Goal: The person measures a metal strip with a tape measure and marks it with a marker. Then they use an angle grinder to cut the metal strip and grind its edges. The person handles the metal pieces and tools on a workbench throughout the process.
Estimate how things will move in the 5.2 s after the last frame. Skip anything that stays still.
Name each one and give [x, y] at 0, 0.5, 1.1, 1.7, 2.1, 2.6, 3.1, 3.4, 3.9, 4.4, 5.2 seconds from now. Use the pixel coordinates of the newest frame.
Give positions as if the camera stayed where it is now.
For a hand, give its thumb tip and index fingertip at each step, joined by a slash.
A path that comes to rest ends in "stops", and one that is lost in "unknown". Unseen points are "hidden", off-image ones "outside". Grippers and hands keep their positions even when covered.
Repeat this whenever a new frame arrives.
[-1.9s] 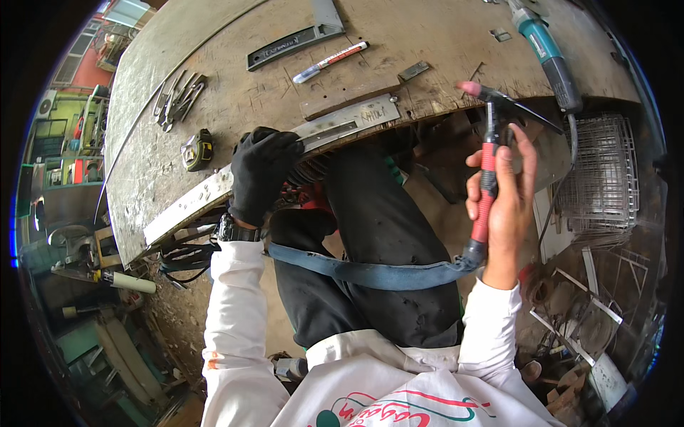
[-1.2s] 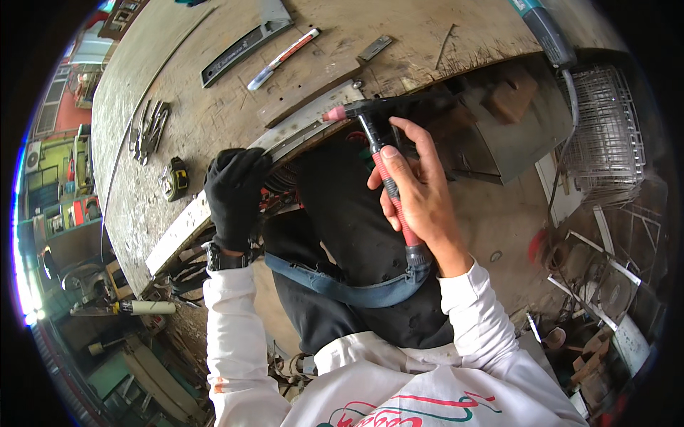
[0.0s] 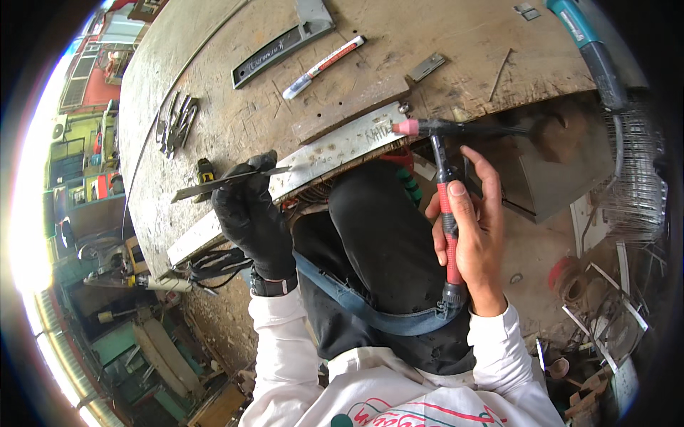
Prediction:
red-handled TIG welding torch: [445, 194] [443, 197] [444, 196] [438, 195] [435, 192] [435, 193] [478, 204] [486, 208] [509, 266] [515, 285] [502, 285]
thin short metal strip: [231, 183] [308, 172] [271, 173] [331, 148] [330, 147] [330, 145] [278, 162] [280, 187] [235, 130] [237, 143] [237, 143]
small rectangular metal piece: [425, 67] [425, 67] [425, 67] [425, 67] [425, 67] [425, 67] [425, 67] [425, 67] [425, 67] [425, 67] [443, 126]
left hand: [249, 180]/[240, 170] [283, 183]/[288, 168] [262, 182]/[260, 170] [309, 166]/[309, 152] [307, 167]/[307, 151] [309, 167]/[308, 152] [267, 183]/[259, 164] [269, 198]/[266, 179] [230, 160]/[229, 143] [420, 65]/[408, 46] [435, 63]/[426, 53]
right hand: [457, 177]/[463, 146] [451, 183]/[460, 150] [455, 179]/[462, 146] [446, 180]/[454, 148] [444, 181]/[450, 149] [444, 179]/[453, 147] [494, 189]/[492, 162] [506, 198]/[502, 169] [518, 264]/[518, 250] [536, 289]/[523, 301] [521, 188]/[513, 196]

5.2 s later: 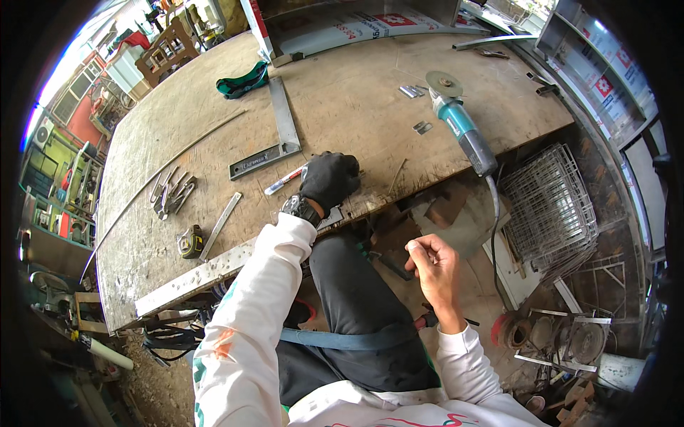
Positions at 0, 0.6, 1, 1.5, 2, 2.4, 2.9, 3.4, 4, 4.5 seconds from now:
thin short metal strip: [220, 225] [220, 225] [220, 225] [220, 225] [235, 216] [244, 202] [272, 217] [259, 220] [265, 214] [322, 198]
small rectangular metal piece: [361, 213] [366, 242] [357, 252] [362, 167] [358, 149] stops
teal angle grinder: [462, 126] [462, 126] [462, 126] [462, 126] [462, 126] [462, 126] [463, 121] [468, 106] [479, 111] [479, 111]
left hand: [357, 179]/[353, 173] [357, 268]/[354, 249] [349, 281]/[347, 265] [340, 194]/[322, 171] [231, 225]/[226, 226] [234, 218]/[235, 217] [258, 228]/[255, 226] [241, 235]/[241, 228] [249, 233]/[248, 224] [313, 205]/[310, 195]
right hand: [409, 241]/[408, 249] [361, 255]/[363, 249] [352, 268]/[355, 263] [382, 263]/[394, 264] [442, 289]/[447, 292] [393, 257]/[399, 259] [471, 141]/[486, 118] [465, 116]/[468, 91] [445, 127]/[435, 114] [438, 303]/[432, 297]

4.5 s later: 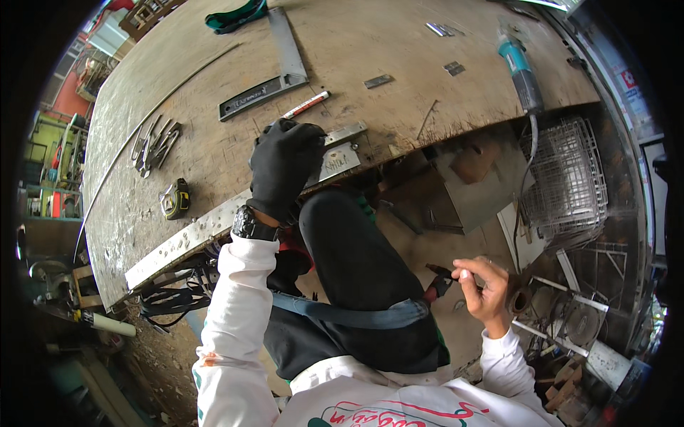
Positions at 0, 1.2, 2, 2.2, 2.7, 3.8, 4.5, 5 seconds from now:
thin short metal strip: [333, 137] [319, 142] [298, 160] [291, 183] [288, 189] stops
black and yellow tape measure: [175, 199] [175, 199] [187, 216] [204, 229] [293, 283] [192, 250] [235, 223] [228, 234]
left hand: [321, 145]/[318, 134] [302, 151]/[296, 136] [200, 206]/[184, 190] [222, 223]/[202, 202] [327, 310]/[300, 236] [197, 244]/[188, 223] [249, 211]/[242, 198] [235, 229]/[223, 196]
right hand: [464, 270]/[458, 263] [425, 251]/[418, 242] [324, 162]/[315, 157] [315, 183]/[306, 177] [307, 274]/[320, 263] [357, 156]/[362, 147] stops

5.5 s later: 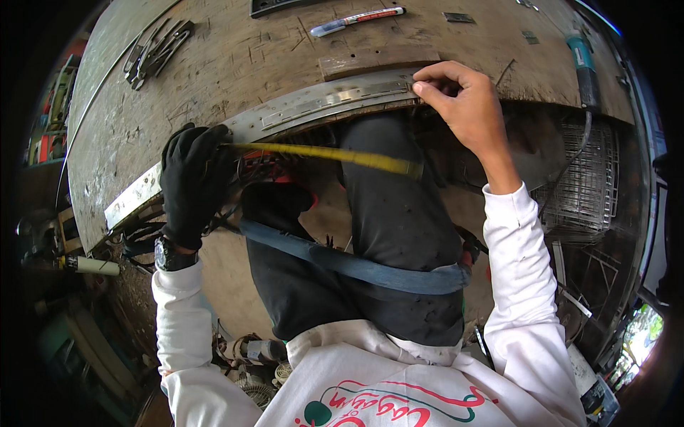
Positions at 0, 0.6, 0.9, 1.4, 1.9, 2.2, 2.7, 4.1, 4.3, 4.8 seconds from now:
black and yellow tape measure: [214, 160] [229, 160] [227, 163] [252, 175] [259, 181] [254, 186] [259, 178] [263, 180] stops
white marker pen: [361, 19] [361, 19] [361, 19] [361, 19] [361, 19] [361, 19] outside [441, 126] [429, 127] [420, 126]
translucent blue marker cap: [326, 28] [326, 28] [326, 28] [326, 28] [326, 28] [326, 28] outside [451, 12] stops
left hand: [223, 154]/[219, 130] [230, 137]/[225, 129] [228, 140]/[224, 127] [262, 130]/[257, 117] [263, 133]/[261, 123] [255, 137]/[256, 129] stops
right hand: [419, 85]/[419, 79] [418, 85]/[417, 70] [407, 80]/[412, 73] [410, 82]/[411, 73] [406, 76]/[408, 65] [406, 75]/[409, 61] outside [410, 113]/[407, 92] [389, 116]/[398, 102] [378, 115]/[392, 107]

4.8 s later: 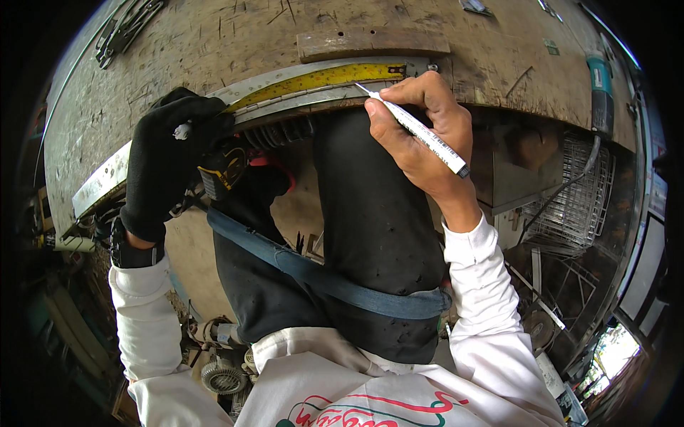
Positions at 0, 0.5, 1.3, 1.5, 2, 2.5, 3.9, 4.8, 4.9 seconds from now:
red-handled TIG welding torch: [450, 269] [450, 269] [450, 269] [450, 269] [450, 269] hidden [49, 113] [60, 117] [60, 117]
black and yellow tape measure: [222, 171] [222, 170] [217, 178] [184, 231] [298, 351] [295, 293] [99, 131] stops
white marker pen: [417, 129] [417, 129] [454, 98] [595, 167] hidden [461, 295] [139, 127] [485, 61] [480, 51]
translucent blue marker cap: [471, 3] [471, 3] [471, 3] [471, 3] [471, 3] [471, 3] [471, 3] [471, 3] [456, 7]
left hand: [222, 125]/[222, 112] [222, 123]/[223, 110] [212, 132]/[222, 116] [205, 159]/[208, 150] [303, 281]/[307, 254] [302, 293]/[295, 248] [51, 111]/[66, 95] outside [433, 7]/outside
right hand: [366, 108]/[385, 100] [366, 107]/[387, 100] [408, 57]/[411, 39] [471, 28]/outside unknown

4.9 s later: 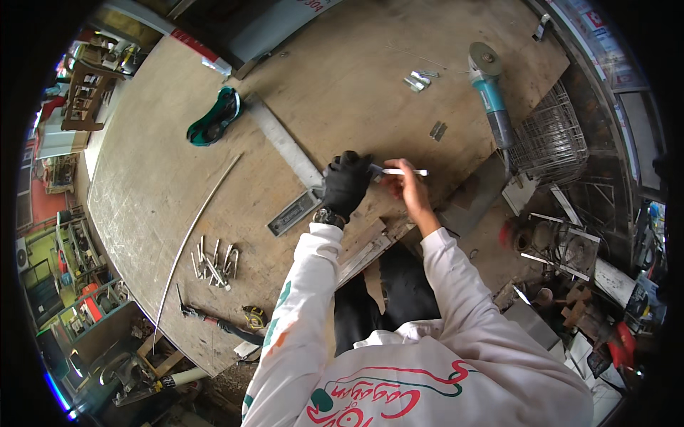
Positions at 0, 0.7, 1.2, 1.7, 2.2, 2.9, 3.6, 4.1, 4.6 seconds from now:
thin short metal strip: [363, 256] [363, 256] [363, 256] [363, 256] [363, 256] [363, 256] [363, 256] [362, 250] [359, 228]
white marker pen: [403, 172] [396, 159] [364, 124] stops
translucent blue marker cap: [375, 169] [376, 183] [344, 135] stops
teal angle grinder: [492, 98] [492, 98] [492, 98] [492, 98] [493, 98] [494, 97] [502, 246] [480, 323] [503, 285]
square metal-topped stool: hidden hidden [436, 324] [422, 326] [436, 330] [465, 323] [465, 323] [465, 323] hidden
left hand: [365, 173]/[368, 158] [365, 192]/[377, 187] [315, 255]/[314, 245] [324, 268]/[315, 236] [333, 270]/[321, 238] [341, 250]/[332, 238] [493, 299]/[488, 260] [373, 258]/[364, 242] [348, 240]/[346, 235]
right hand: [403, 159]/[385, 165] [375, 152]/[396, 170] [431, 250]/[426, 261] [393, 327]/[418, 322] [424, 302]/[443, 292] [492, 126]/[516, 119] [502, 260]/[499, 239] [475, 312]/[491, 276] [499, 272]/[498, 252]

